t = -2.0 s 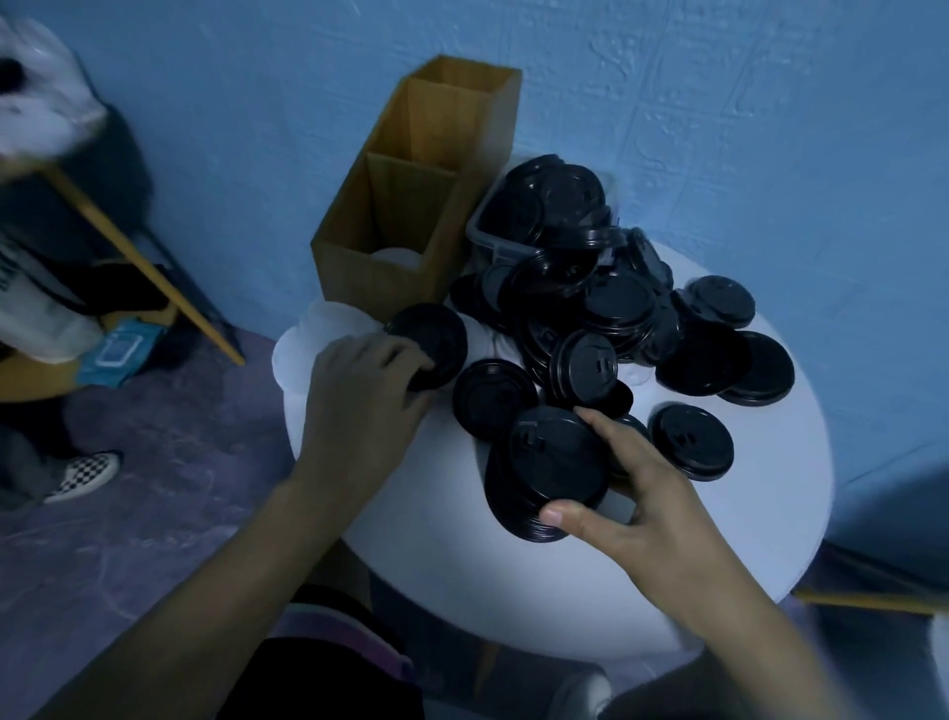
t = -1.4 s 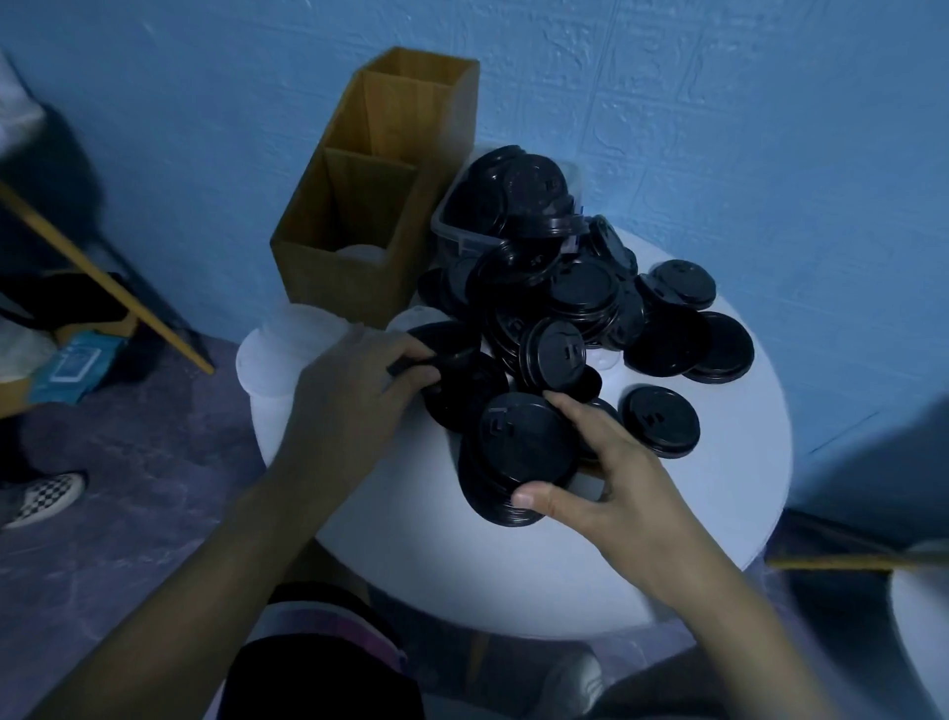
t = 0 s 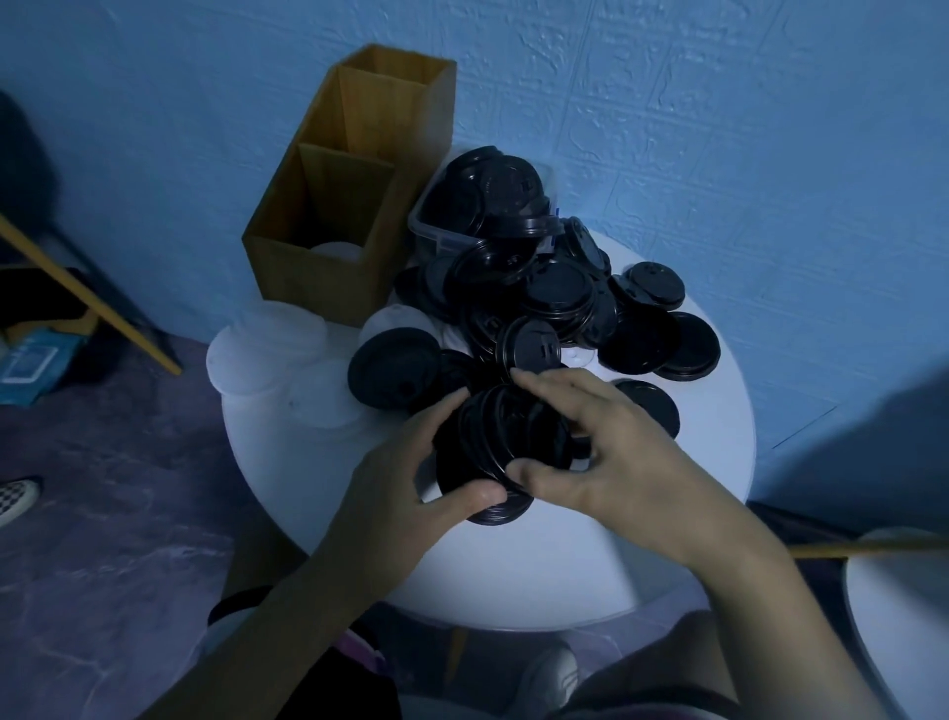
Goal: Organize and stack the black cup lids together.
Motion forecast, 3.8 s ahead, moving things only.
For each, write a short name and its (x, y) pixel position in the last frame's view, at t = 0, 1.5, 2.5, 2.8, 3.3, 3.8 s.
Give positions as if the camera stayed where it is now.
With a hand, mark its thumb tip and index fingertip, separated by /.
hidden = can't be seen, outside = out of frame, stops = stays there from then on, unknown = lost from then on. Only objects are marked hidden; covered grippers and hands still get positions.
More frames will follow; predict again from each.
stack of black cup lids: (489, 468) (501, 481) (534, 495) (532, 494) (532, 495) (569, 497)
black cup lid: (516, 434) (516, 450) (544, 469) (540, 469) (539, 469) (581, 472)
left hand: (498, 495)/(475, 389) (513, 536)/(485, 398) (479, 440)/(515, 413) (474, 446)/(513, 425) (473, 443)/(508, 429) (556, 492)/(558, 417)
right hand: (509, 469)/(508, 368) (499, 503)/(496, 392) (536, 537)/(562, 432) (533, 537)/(560, 434) (532, 531)/(559, 429) (582, 536)/(602, 431)

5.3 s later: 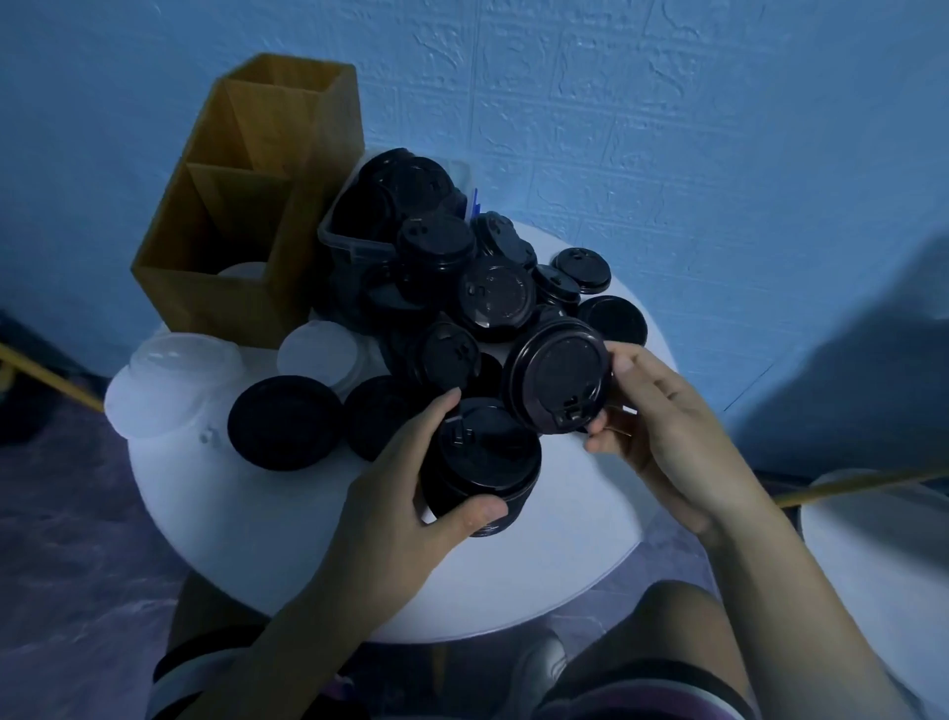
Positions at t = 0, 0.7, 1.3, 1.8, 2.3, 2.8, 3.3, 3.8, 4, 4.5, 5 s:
black cup lid: (558, 376) (512, 427) (498, 442) (500, 445) (501, 445) (496, 441) (494, 441) (492, 442) (490, 442) (491, 443) hidden
black cup lid: (494, 295) (494, 295) (494, 295) (494, 295) (494, 295) (494, 295) (494, 295) (494, 295) (496, 313) (531, 307) (497, 434)
left hand: (500, 513)/(467, 395) (503, 514)/(464, 394) (518, 532)/(471, 397) (512, 534)/(478, 408) (508, 532)/(470, 404) (500, 524)/(482, 416) (508, 527)/(464, 390) (488, 497)/(464, 403) stops
right hand: (611, 358)/(574, 361) (523, 396)/(509, 384) (473, 511)/(484, 373) (488, 500)/(494, 389) (500, 501)/(490, 396) (492, 498)/(490, 403) (494, 496)/(501, 402) (538, 362)/(531, 354) (522, 309)/(540, 269) (566, 308)/(564, 288) (516, 423)/(509, 388)

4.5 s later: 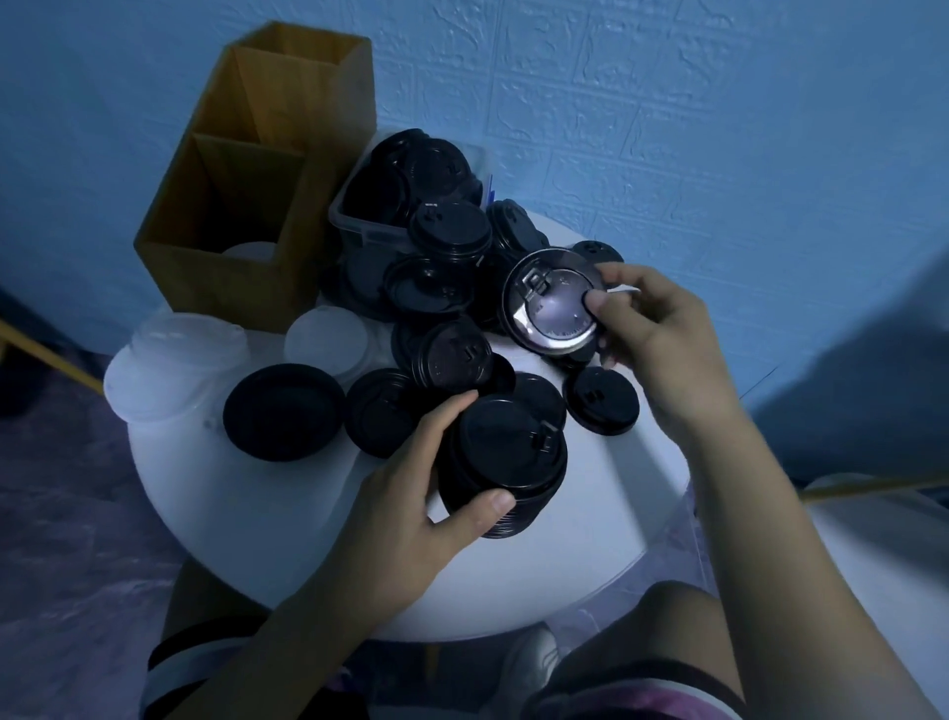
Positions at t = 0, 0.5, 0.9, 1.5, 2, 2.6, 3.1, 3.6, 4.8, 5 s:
black cup lid: (553, 301) (518, 433) (515, 438) (513, 439) (511, 439) (516, 444) (517, 449) (519, 442) stops
black cup lid: (626, 325) (626, 325) (626, 325) (626, 325) (626, 325) (626, 325) (626, 325) (626, 325) (635, 321) (584, 367)
left hand: (503, 501)/(480, 400) (504, 502)/(484, 401) (514, 525)/(486, 402) (509, 524)/(489, 409) (520, 527)/(494, 401) (507, 509)/(483, 391) (457, 460)/(481, 404) (506, 501)/(489, 396) (513, 514)/(493, 391) (514, 512)/(489, 390)
right hand: (588, 304)/(586, 283) (535, 421)/(529, 384) (507, 491)/(503, 388) (519, 498)/(501, 401) (502, 493)/(500, 393) (514, 502)/(534, 400) (536, 504)/(539, 407) (534, 497)/(537, 397) (620, 341)/(646, 290) (569, 417)/(593, 329)

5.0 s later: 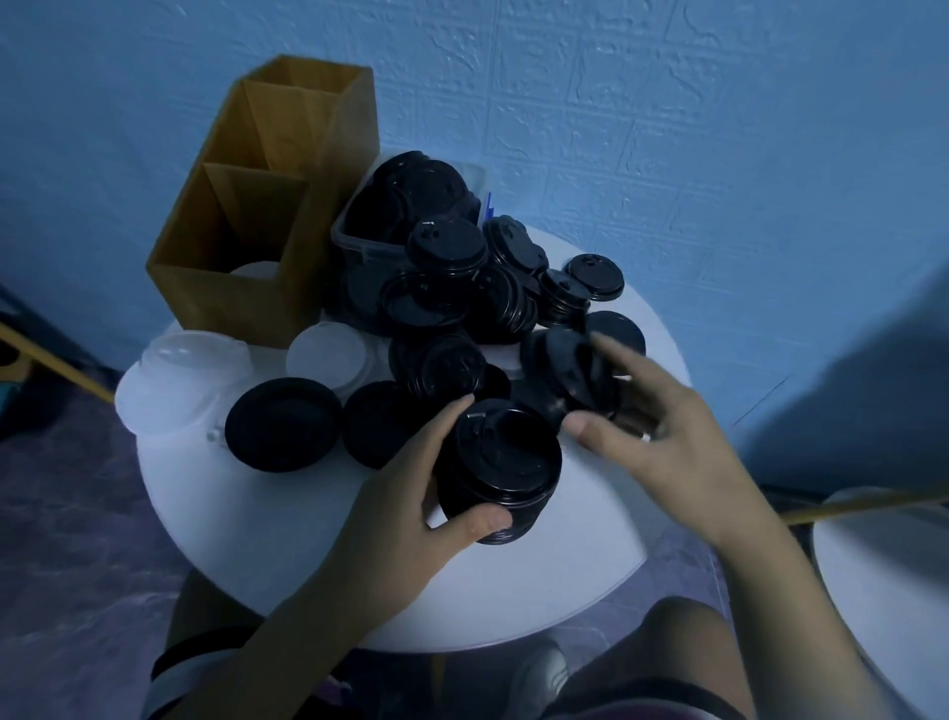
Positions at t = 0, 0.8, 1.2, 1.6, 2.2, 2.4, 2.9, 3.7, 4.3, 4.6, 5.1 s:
black cup lid: (569, 377) (507, 440) (506, 443) (505, 450) (503, 452) (503, 452) (507, 454) (502, 459) (509, 456) stops
left hand: (503, 522)/(479, 401) (503, 516)/(484, 405) (500, 513)/(477, 400) (509, 529)/(487, 410) (505, 534)/(485, 412) (508, 533)/(486, 413) (467, 470)/(472, 396) (451, 475)/(466, 410) (503, 526)/(482, 409) stops
right hand: (556, 427)/(581, 341) (498, 485)/(490, 397) (503, 494)/(481, 399) (499, 500)/(479, 412) (501, 502)/(492, 409) (498, 503)/(500, 408) (507, 532)/(528, 418) (506, 518)/(523, 414) (519, 511)/(523, 410) (611, 356)/(619, 334) (584, 371)/(593, 325)

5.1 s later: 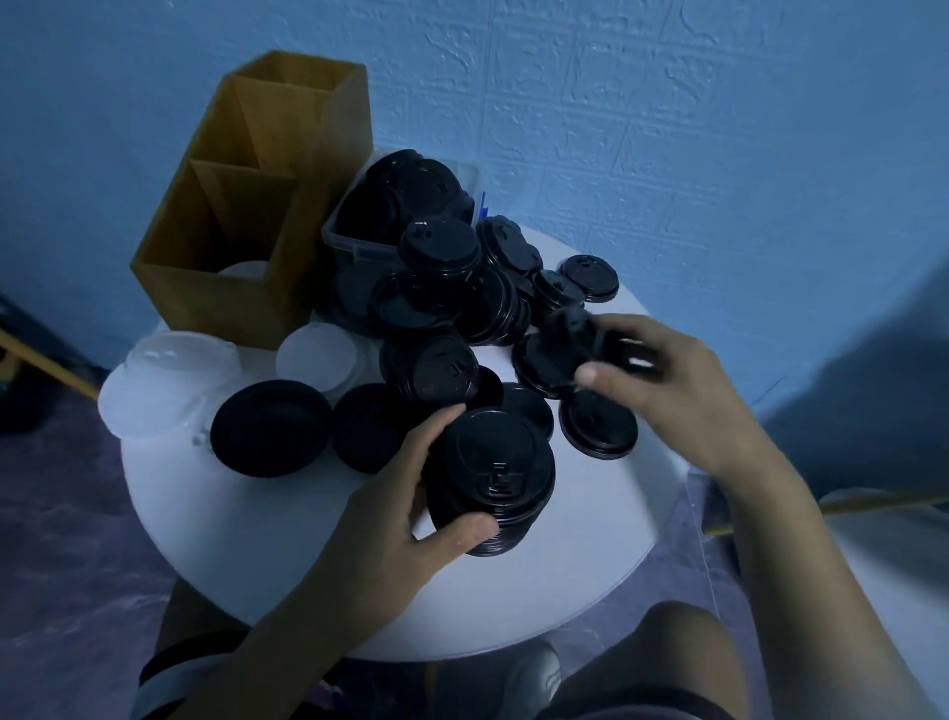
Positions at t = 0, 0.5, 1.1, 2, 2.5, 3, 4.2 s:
stack of black cup lids: (491, 480) (454, 494) (445, 499) (444, 497) (447, 501) (445, 497) (435, 482)
black cup lid: (598, 350) (468, 453) (452, 463) (454, 464) (453, 465) (448, 464) (437, 458)
left hand: (489, 532)/(471, 414) (461, 536)/(445, 424) (448, 555)/(440, 431) (454, 559)/(416, 397) (395, 467)/(413, 401) (386, 463)/(422, 409) (438, 525)/(415, 413)
right hand: (577, 375)/(586, 328) (460, 520)/(442, 413) (462, 526)/(421, 427) (437, 545)/(447, 397) (438, 548)/(450, 397) (433, 550)/(447, 397) (439, 330)/(433, 306)

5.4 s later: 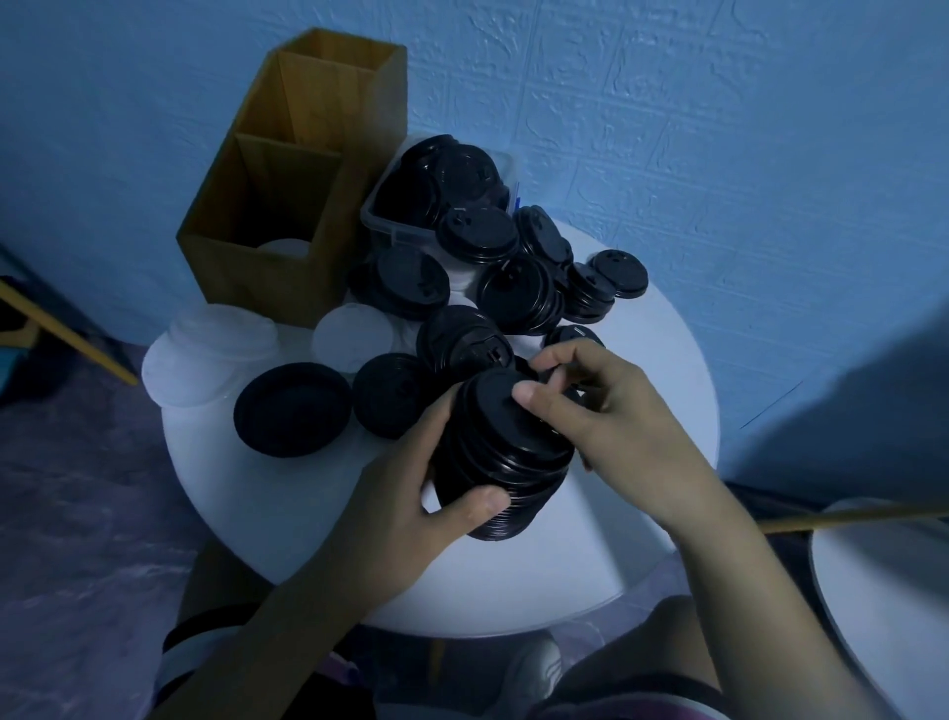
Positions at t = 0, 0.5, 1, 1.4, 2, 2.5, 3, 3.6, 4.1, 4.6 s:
stack of black cup lids: (500, 468) (498, 472) (499, 471) (499, 474) (498, 474) (499, 467) (495, 452) (493, 446) (493, 454) (492, 455)
black cup lid: (519, 416) (523, 425) (519, 430) (518, 431) (517, 433) (511, 436) (504, 424) (501, 419) hidden hidden
black cup lid: (477, 233) (477, 233) (477, 233) (477, 233) (477, 233) (477, 233) (477, 233) (495, 208) (518, 410) (508, 417)
left hand: (501, 491)/(483, 386) (496, 492)/(477, 390) (513, 511)/(489, 395) (508, 515)/(491, 399) (508, 522)/(478, 379) (495, 524)/(473, 390) (495, 499)/(475, 387) (494, 485)/(468, 381) (495, 482)/(471, 369) (503, 496)/(487, 382)
right hand: (515, 383)/(527, 373) (517, 477)/(507, 380) (522, 488)/(494, 393) (523, 495)/(492, 403) (509, 501)/(506, 385) (507, 507)/(507, 382) (561, 280)/(549, 275) (474, 231)/(490, 185) (524, 471)/(494, 368) (507, 473)/(468, 360)

